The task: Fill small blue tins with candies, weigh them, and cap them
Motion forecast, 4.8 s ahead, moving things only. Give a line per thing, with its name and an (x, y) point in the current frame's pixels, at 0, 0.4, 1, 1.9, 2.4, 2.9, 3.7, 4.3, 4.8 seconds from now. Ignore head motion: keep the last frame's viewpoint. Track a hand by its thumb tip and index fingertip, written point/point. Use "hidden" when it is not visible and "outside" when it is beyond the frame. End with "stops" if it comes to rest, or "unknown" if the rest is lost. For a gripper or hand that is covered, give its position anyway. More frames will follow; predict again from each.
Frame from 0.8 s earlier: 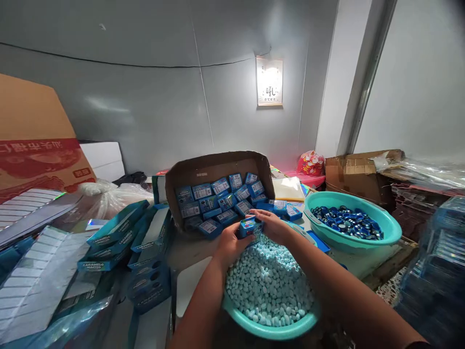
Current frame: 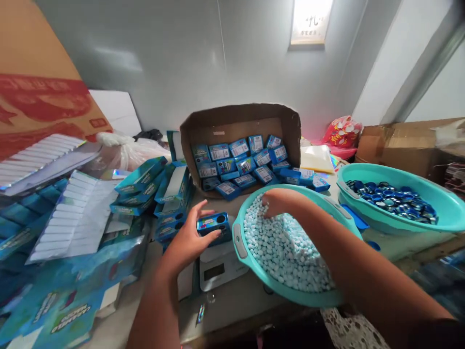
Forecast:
small blue candy tin: (214, 228) (212, 228) (212, 228) (217, 225) (260, 196) (259, 202) stops
left hand: (219, 227)/(208, 202) (199, 212)/(195, 206) (189, 212)/(179, 201) (223, 230)/(219, 210) (271, 201)/(259, 183) (269, 204)/(258, 191) stops
right hand: (266, 218)/(266, 212) (260, 221)/(257, 217) (276, 225)/(268, 225) (254, 211)/(253, 213) (259, 176)/(260, 175) (260, 183)/(260, 183) (257, 188)/(259, 189) unknown

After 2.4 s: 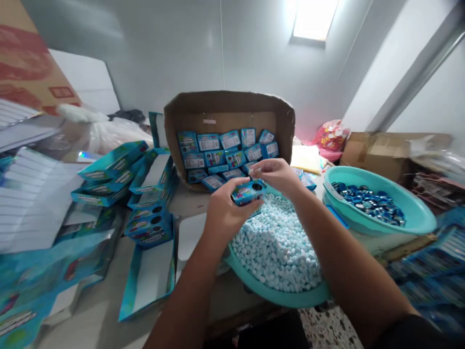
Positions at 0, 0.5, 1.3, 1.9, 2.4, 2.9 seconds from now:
left hand: (259, 199)/(249, 179) (257, 201)/(246, 187) stops
right hand: (248, 172)/(250, 171) (249, 180)/(249, 179) (246, 185)/(248, 186) unknown

